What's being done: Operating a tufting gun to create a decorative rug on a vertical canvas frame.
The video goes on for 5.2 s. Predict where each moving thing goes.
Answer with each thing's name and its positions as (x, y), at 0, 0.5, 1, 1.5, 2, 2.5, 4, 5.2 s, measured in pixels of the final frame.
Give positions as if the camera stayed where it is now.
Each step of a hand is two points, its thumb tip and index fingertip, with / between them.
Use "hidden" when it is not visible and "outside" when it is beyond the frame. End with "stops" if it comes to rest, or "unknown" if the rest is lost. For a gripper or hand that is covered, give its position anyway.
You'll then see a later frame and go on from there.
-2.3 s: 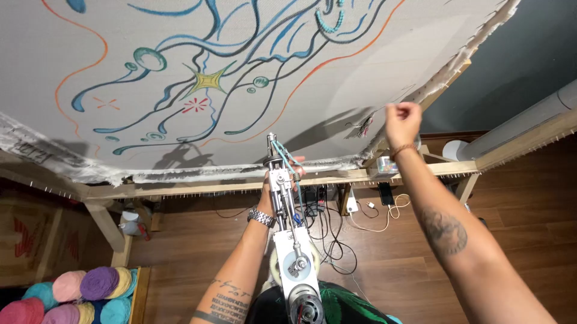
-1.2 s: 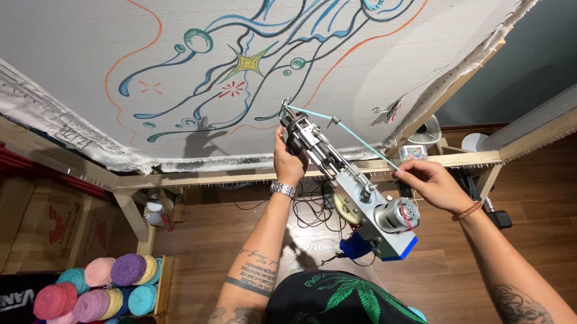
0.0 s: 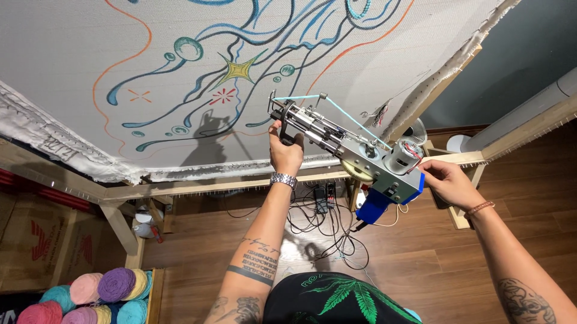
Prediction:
silver and blue tufting gun: (359, 157) (372, 145) (406, 141) (436, 150) (447, 144) (437, 131) (423, 77) (392, 56)
turquoise yarn strand: (334, 104) (307, 90) (357, 81) (387, 82) (390, 76) (385, 61) outside outside
left hand: (297, 137)/(283, 124) (309, 131)/(296, 122) (333, 138)/(325, 134) (363, 146)/(349, 147) (370, 145)/(361, 153) (358, 125)/(352, 139) (337, 55)/(323, 76) (323, 43)/(314, 62)
right hand: (420, 172)/(416, 175) (384, 197)/(374, 175) (427, 175)/(424, 176) (479, 180)/(439, 180) (469, 196)/(462, 206) (449, 186)/(452, 201) (416, 136)/(416, 155) (390, 128)/(390, 135)

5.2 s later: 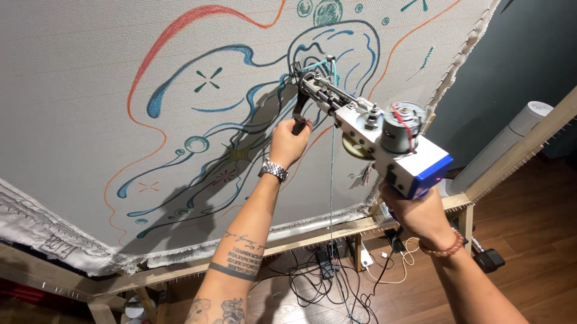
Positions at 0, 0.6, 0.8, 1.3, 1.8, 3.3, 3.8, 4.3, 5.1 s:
silver and blue tufting gun: (370, 131) (333, 124) (335, 123) (338, 120) (341, 119) (344, 115) (349, 116) (347, 107) (354, 102)
turquoise yarn strand: (332, 72) (317, 64) (312, 61) (315, 61) (317, 58) (323, 50) (328, 47) (328, 42) (338, 42)
left hand: (310, 122)/(305, 137) (287, 110)/(280, 122) (285, 107)/(281, 121) (284, 105)/(282, 117) (279, 104)/(277, 117) (283, 97)/(275, 109) (283, 95)/(274, 105) (274, 86)/(269, 96) (275, 71)/(263, 63)
right hand: (382, 190)/(384, 196) (335, 175)/(347, 172) (334, 173)/(351, 165) (334, 179)/(354, 162) (338, 178)/(357, 165) (337, 161)/(337, 180) (339, 166)/(334, 167) (335, 157)/(333, 154) (332, 155)/(326, 140)

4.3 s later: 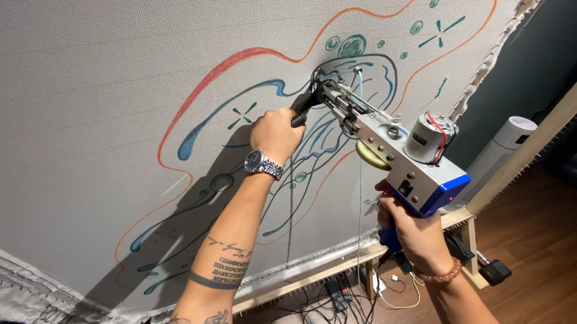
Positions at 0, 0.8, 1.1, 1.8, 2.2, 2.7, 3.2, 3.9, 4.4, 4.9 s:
silver and blue tufting gun: (383, 143) (392, 138) (394, 137) (402, 140) (398, 171) (470, 183) (500, 185) (501, 193) (509, 197) (504, 192)
turquoise yarn strand: (361, 81) (372, 82) (374, 83) (375, 87) (370, 89) (409, 96) (423, 107) (412, 129) (409, 131) (408, 124)
left hand: (299, 123)/(293, 132) (299, 109)/(288, 101) (294, 97)/(291, 100) (295, 97)/(295, 106) (316, 137)/(308, 141) (388, 173)/(404, 163) (417, 194)/(413, 194) (420, 207)/(428, 198) (413, 216)/(430, 213) (415, 204)/(426, 198)
right hand: (382, 197)/(378, 193) (379, 195)/(368, 178) (381, 192)/(369, 176) (389, 195)/(376, 179) (395, 231)/(390, 226) (473, 249)/(477, 259) (520, 254)/(503, 232) (537, 258)/(523, 239) (545, 259)/(532, 234) (541, 254)/(537, 251)

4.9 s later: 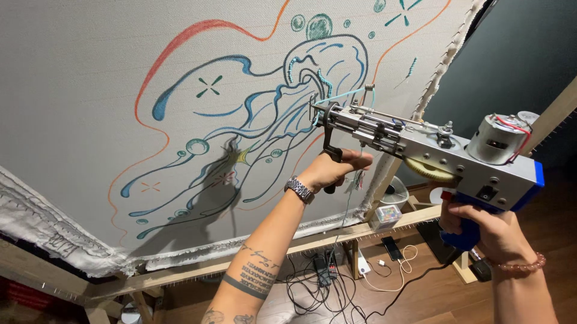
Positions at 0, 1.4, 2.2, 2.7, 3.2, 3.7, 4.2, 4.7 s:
silver and blue tufting gun: (433, 155) (381, 121) (352, 121) (348, 121) (350, 118) (353, 117) (355, 112) (355, 108)
turquoise yarn strand: (355, 91) (327, 62) (328, 63) (325, 60) (326, 55) (335, 56) (340, 52) (338, 51)
left hand: (358, 164)/(369, 160) (333, 119)/(329, 134) (316, 112)/(318, 117) (319, 110)/(319, 110) (319, 105)/(319, 107) (320, 107)/(321, 106) (316, 96)/(306, 118) (315, 97)/(298, 108)
right hand: (459, 211)/(456, 209) (390, 176)/(383, 157) (339, 166)/(336, 157) (339, 167)/(338, 156) (343, 166)/(343, 160) (343, 163)/(343, 158) (335, 156)/(330, 147) (331, 153)/(324, 137)

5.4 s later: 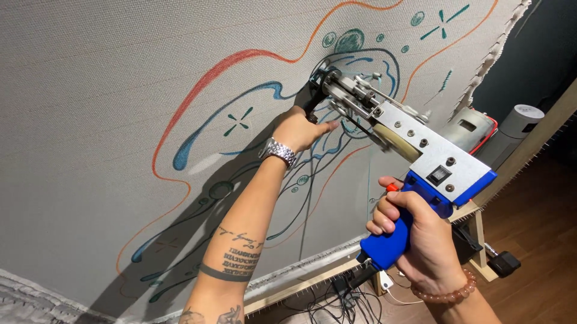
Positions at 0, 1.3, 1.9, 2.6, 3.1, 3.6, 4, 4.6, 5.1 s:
silver and blue tufting gun: (408, 133) (488, 150) (498, 160) (504, 166) (505, 167) (486, 181) (479, 183) (486, 184) (481, 157)
turquoise yarn strand: (373, 79) (405, 81) (411, 91) (418, 106) (419, 107) (392, 133) (381, 136) (381, 133) (392, 93)
left hand: (337, 123)/(307, 128) (415, 154)/(413, 153) (296, 105)/(320, 110) (331, 110)/(318, 121) (357, 121)/(350, 124) (420, 192)/(410, 194) (411, 192)/(410, 194) (421, 200)/(417, 198) (417, 164)/(392, 161)
right hand: (393, 194)/(382, 179) (510, 215)/(513, 243) (525, 217)/(522, 237) (539, 225)/(514, 206) (540, 228)/(529, 220) (532, 235)/(514, 208) (526, 237)/(516, 223) (530, 240)/(516, 218) (522, 215)/(510, 192)

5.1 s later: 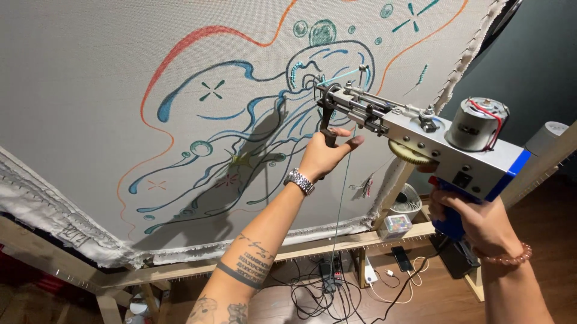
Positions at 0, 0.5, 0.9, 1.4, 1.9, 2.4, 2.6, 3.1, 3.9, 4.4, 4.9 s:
silver and blue tufting gun: (419, 142) (402, 125) (396, 122) (381, 120) (344, 128) (347, 127) (350, 124) (360, 128) (416, 156) (406, 151) (405, 147)
turquoise yarn strand: (349, 74) (334, 58) (331, 55) (329, 55) (324, 56) (328, 66) (333, 67) (342, 62) (362, 81) (351, 80) (350, 76)
left hand: (361, 141)/(349, 139) (347, 129)/(337, 129) (343, 127)/(330, 127) (336, 123)/(324, 124) (298, 107)/(280, 110) (289, 96)/(271, 90) (287, 90)/(274, 88) (303, 100)/(283, 100) (363, 145)/(369, 139) (354, 144)/(357, 147) (350, 147)/(349, 151)
right hand: (442, 199)/(440, 178) (419, 181)/(418, 153) (412, 182)/(408, 154) (387, 179)/(386, 154) (321, 176)/(319, 156) (317, 170)/(317, 159) (319, 168)/(320, 155) (335, 179)/(331, 157) (412, 220)/(413, 219) (407, 216)/(404, 210) (402, 209)/(404, 211)

